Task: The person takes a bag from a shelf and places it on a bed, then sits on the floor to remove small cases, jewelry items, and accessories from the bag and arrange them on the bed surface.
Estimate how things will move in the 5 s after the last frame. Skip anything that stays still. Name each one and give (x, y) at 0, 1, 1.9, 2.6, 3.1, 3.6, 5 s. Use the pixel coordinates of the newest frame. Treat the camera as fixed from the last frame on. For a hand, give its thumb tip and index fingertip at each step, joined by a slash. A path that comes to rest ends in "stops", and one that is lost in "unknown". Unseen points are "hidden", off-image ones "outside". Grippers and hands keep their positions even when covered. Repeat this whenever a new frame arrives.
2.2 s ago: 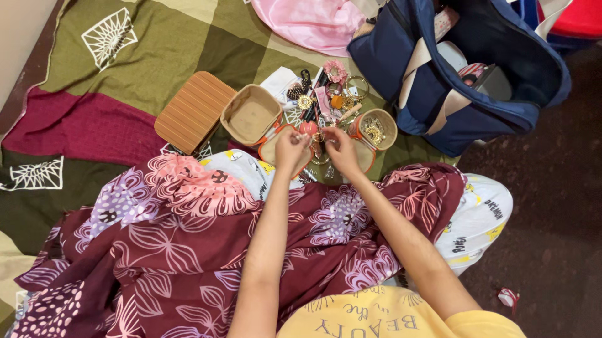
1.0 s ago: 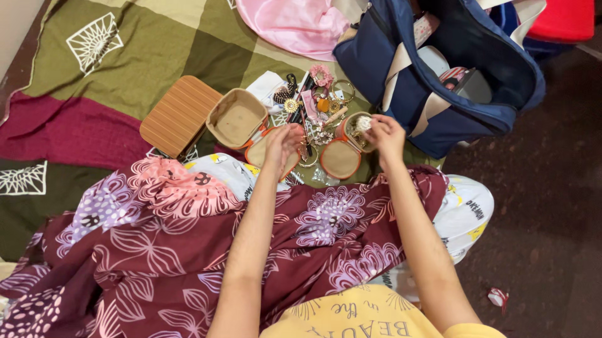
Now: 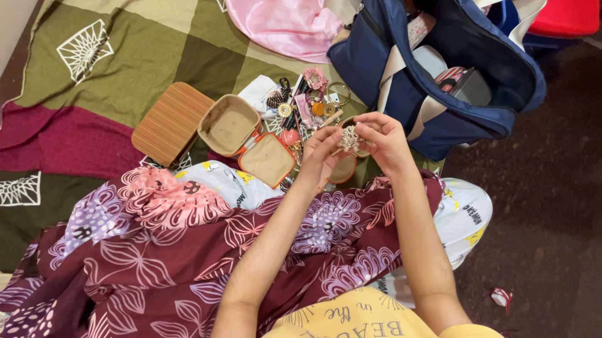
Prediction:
small round orange-striped case: (346, 156) (346, 156) (346, 156) (346, 156) (346, 156) (346, 156) (358, 135)
large square orange-striped case: (243, 137) (243, 137) (243, 137) (243, 137) (243, 137) (240, 132) (235, 121)
gold filigree earring: (329, 109) (329, 109) (329, 109) (329, 109) (337, 101) (345, 94) hidden
left hand: (335, 135)/(339, 130) (294, 125)/(296, 125) (312, 166)/(307, 140) (300, 147)/(292, 130) (280, 137)/(277, 131) (274, 137)/(278, 131) (271, 133)/(272, 126)
right hand: (361, 126)/(358, 120) (373, 118)/(375, 114) (327, 144)/(328, 135) (326, 125)/(321, 115) (326, 121)/(324, 107) (353, 90)/(350, 88) (365, 125)/(364, 113)

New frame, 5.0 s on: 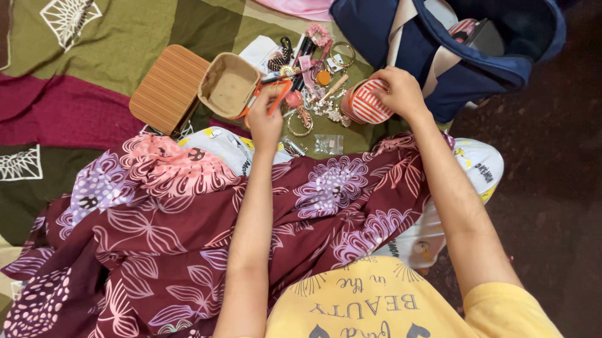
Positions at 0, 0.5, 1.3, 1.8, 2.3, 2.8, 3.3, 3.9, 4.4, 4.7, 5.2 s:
white cloth with blue stripe: (259, 52) (259, 52) (259, 52) (259, 52) (259, 52) (259, 52) (259, 52) (259, 52) (291, 24) (271, 34) (271, 34)
small orange-lidded jar: (324, 78) (324, 78) (324, 78) (325, 81) (306, 116) (308, 120) (307, 122) stops
round gold flower earring: (287, 71) (287, 71) (287, 71) (287, 71) (287, 71) (287, 71) (290, 74) (309, 110) hidden hidden hidden
pink makeup sponge: (293, 99) (293, 99) hidden hidden (294, 111) hidden hidden hidden (285, 102) stops
black cosmetic tubes: (303, 54) (303, 54) (303, 54) (303, 54) (303, 54) (303, 54) (303, 54) (303, 54) (303, 54) (303, 54) (302, 67)
left hand: (277, 104)/(277, 96) (235, 87)/(224, 86) (304, 119)/(306, 97) (297, 121)/(297, 113) (293, 117)/(294, 105) (302, 129)/(305, 107) (291, 118)/(286, 90) (293, 113)/(283, 81) (284, 71)/(282, 30) (322, 113)/(330, 91) (289, 104)/(299, 86)
right hand: (374, 93)/(374, 80) (343, 98)/(342, 93) (321, 120)/(318, 103) (323, 106)/(319, 89) (316, 138)/(307, 121) (321, 131)/(314, 111) (294, 95)/(279, 80) (332, 132)/(320, 118) (344, 131)/(340, 124) (350, 138)/(349, 132) (327, 135)/(328, 107)

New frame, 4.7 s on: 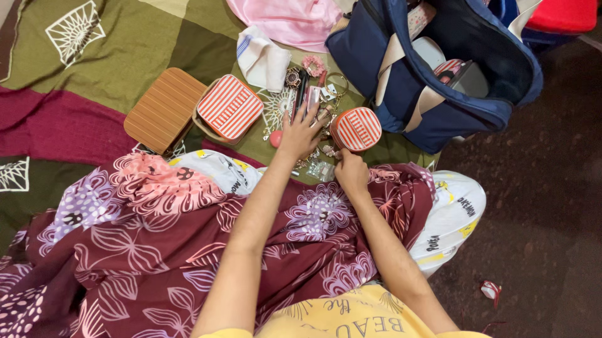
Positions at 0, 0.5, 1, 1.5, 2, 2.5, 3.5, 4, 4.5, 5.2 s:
small round orange-striped case: (357, 130) (357, 130) (357, 130) (333, 136) (301, 139) stops
silver dangling earring: hidden hidden hidden hidden (349, 129) (346, 125) (334, 130) (327, 129) (329, 130) (322, 124)
left hand: (314, 135)/(323, 114) (282, 125)/(293, 107) (308, 167)/(325, 160) (295, 157)/(306, 129) (314, 163)/(298, 113) (294, 149)/(277, 113) (336, 137)/(334, 124) (326, 130)/(326, 122) (321, 129)/(319, 125) (312, 109)/(315, 109)
right hand: (341, 160)/(340, 154) (319, 156)/(321, 129) (375, 118)/(374, 106) (343, 129)/(351, 125) (311, 136)/(308, 139) (342, 128)/(350, 121) (340, 131)/(342, 126) (332, 132)/(337, 131) (333, 133)/(339, 136) (333, 133)/(338, 123)

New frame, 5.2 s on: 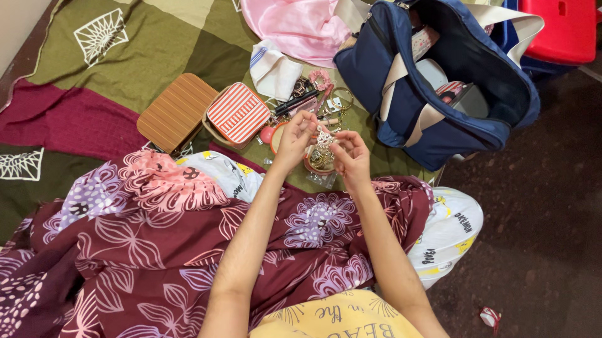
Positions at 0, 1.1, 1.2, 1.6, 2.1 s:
round gold flower earring: hidden hidden (355, 169) (343, 154) (332, 151)
silver dangling earring: (323, 136) (325, 154) (326, 156) (322, 154) (322, 154)
left hand: (314, 121)/(317, 122) (321, 144)/(322, 141) (323, 150)/(322, 148) (316, 152)/(318, 145) (302, 154)/(283, 152)
right hand: (333, 146)/(338, 136) (361, 148)/(360, 145) (359, 149)/(355, 146) (353, 155)/(352, 141) (342, 152)/(339, 143)

